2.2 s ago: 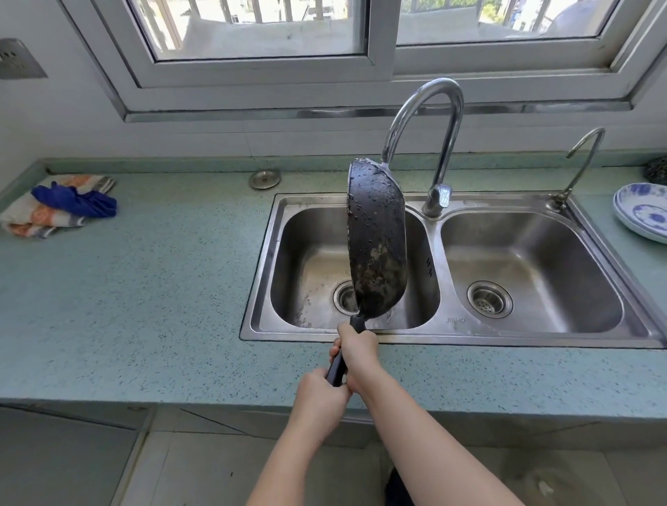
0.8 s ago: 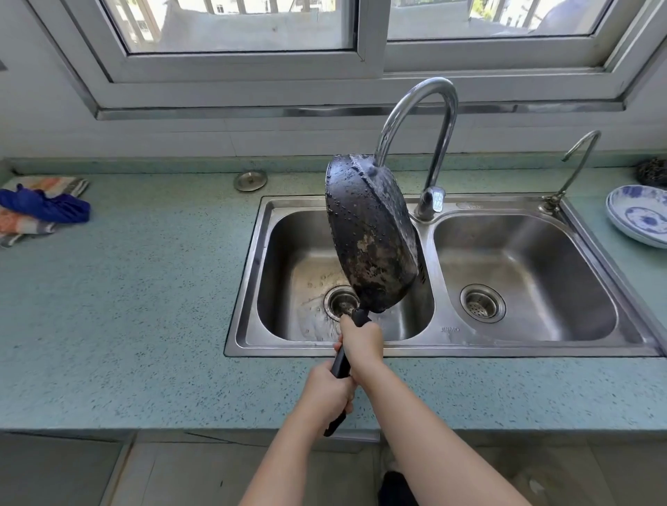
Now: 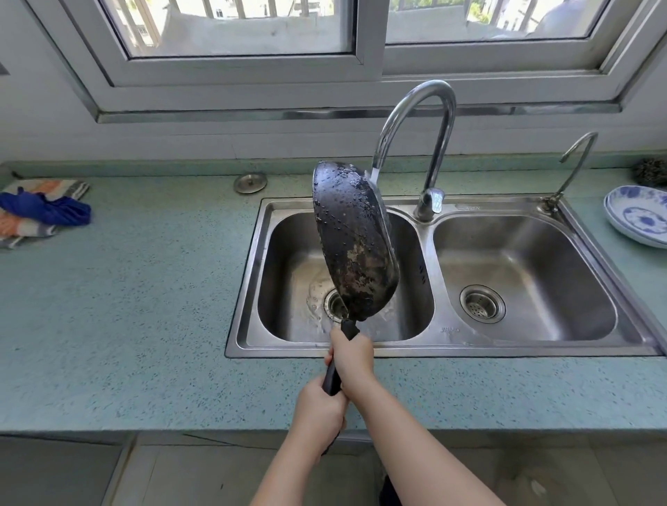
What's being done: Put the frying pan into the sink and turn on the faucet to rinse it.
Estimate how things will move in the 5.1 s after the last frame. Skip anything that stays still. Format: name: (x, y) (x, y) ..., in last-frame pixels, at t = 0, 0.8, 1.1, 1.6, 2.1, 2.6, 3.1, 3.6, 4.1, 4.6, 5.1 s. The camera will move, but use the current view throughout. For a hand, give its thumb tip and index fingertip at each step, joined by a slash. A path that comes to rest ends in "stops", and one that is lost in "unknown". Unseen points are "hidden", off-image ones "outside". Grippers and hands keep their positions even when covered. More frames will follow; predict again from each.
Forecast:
black frying pan: (354, 244) (347, 251) (346, 261) (343, 268) (346, 278) stops
left hand: (349, 390)/(342, 397) (338, 403)/(330, 393) (354, 397)/(342, 384) (357, 398)/(338, 379) (365, 414)/(347, 404) (363, 429)/(351, 424) (390, 367)/(368, 339) (438, 287)/(417, 275) (429, 273)/(414, 242) (429, 271)/(417, 240) (426, 264)/(408, 255)
right hand: (332, 335)/(334, 344) (315, 337)/(328, 343) (319, 347)/(328, 355) (321, 366)/(324, 374) (333, 372)/(343, 382) (343, 386)/(356, 377) (418, 344)/(423, 319) (460, 278)/(464, 260) (435, 247)/(437, 215) (442, 240)/(430, 226) (435, 259)/(432, 229)

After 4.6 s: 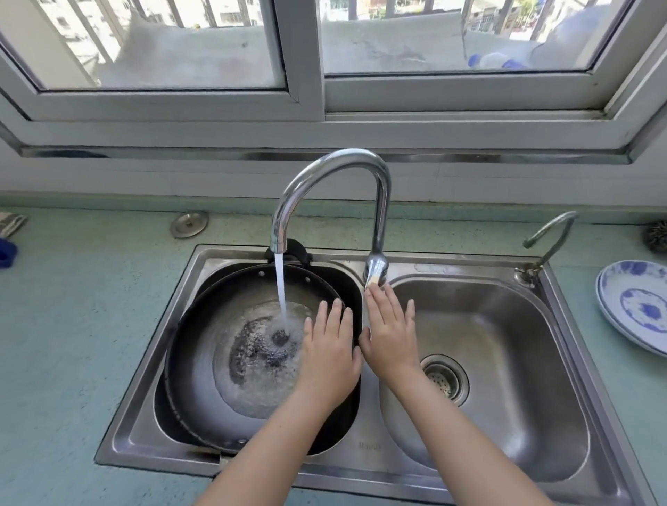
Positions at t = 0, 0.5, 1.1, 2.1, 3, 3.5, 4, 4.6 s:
black frying pan: (257, 359) (257, 359) (257, 359) (237, 380) (247, 381) (239, 385) (230, 374) (248, 378)
left hand: (351, 367)/(343, 325) (339, 368)/(329, 344) (265, 449)/(256, 406) outside outside outside outside outside
right hand: (370, 331)/(366, 304) (363, 351)/(367, 309) (321, 397)/(326, 363) outside (193, 505)/outside (200, 498)/outside (168, 501)/outside outside

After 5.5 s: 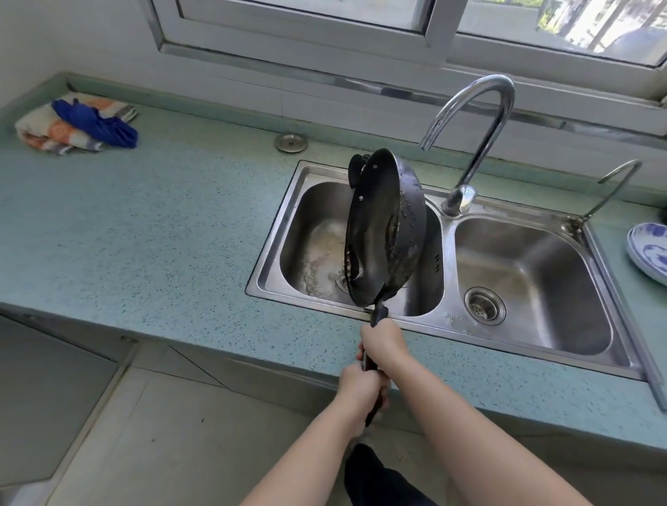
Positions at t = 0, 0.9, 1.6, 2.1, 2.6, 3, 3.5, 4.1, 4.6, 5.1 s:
black frying pan: (385, 234) (375, 233) (374, 233) (374, 233) (374, 233) (374, 233) (375, 233) (381, 235) (387, 244) (397, 252)
left hand: (379, 384)/(383, 376) (371, 389)/(368, 380) (375, 391)/(368, 382) (372, 392)/(368, 383) (375, 391)/(370, 381) (375, 390)/(370, 382) (371, 390)/(368, 382) (388, 384)/(390, 381) (412, 378)/(412, 374) (424, 381)/(425, 377)
right hand: (367, 328)/(363, 339) (348, 332)/(351, 334) (348, 335)/(352, 337) (347, 336)/(351, 337) (348, 336)/(350, 339) (348, 336)/(350, 339) (348, 336)/(351, 337) (365, 336)/(368, 336) (381, 340)/(385, 339) (380, 348)/(386, 349)

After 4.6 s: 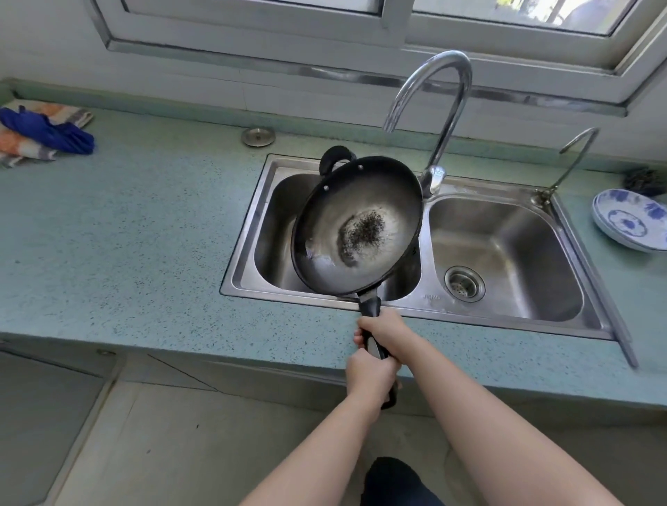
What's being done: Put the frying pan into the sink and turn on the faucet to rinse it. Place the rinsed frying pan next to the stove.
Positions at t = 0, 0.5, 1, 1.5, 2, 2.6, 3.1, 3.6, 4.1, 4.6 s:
black frying pan: (359, 231) (369, 237) (375, 239) (341, 241) (211, 271) outside hidden hidden hidden hidden
left hand: (393, 360)/(393, 356) (405, 362)/(404, 358) (406, 359)/(397, 354) (384, 366)/(384, 374) (290, 405)/(284, 422) outside unknown
right hand: (361, 326)/(364, 324) (361, 334)/(366, 335) (371, 338)/(377, 340) (343, 343)/(345, 349) (243, 385)/(243, 408) outside unknown

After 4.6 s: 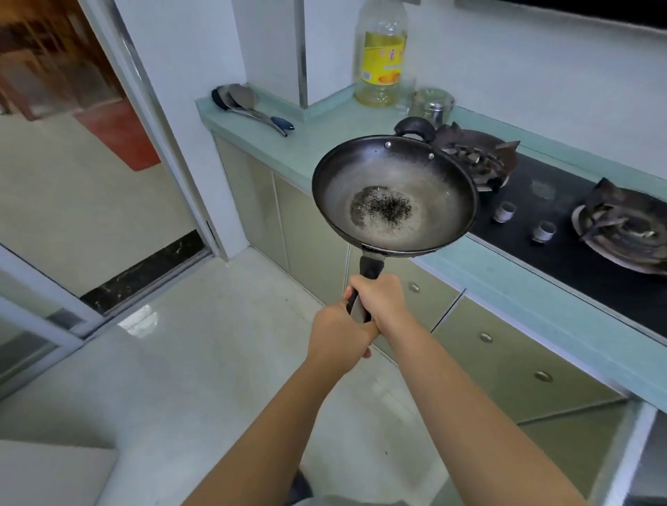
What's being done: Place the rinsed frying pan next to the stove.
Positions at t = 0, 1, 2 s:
black frying pan: (394, 200) (340, 91) (345, 93)
left hand: (377, 322)/(365, 324) (320, 153)/(313, 148) (319, 149)/(313, 147)
right hand: (352, 288)/(348, 295) (313, 143)/(308, 142) (314, 139)/(312, 143)

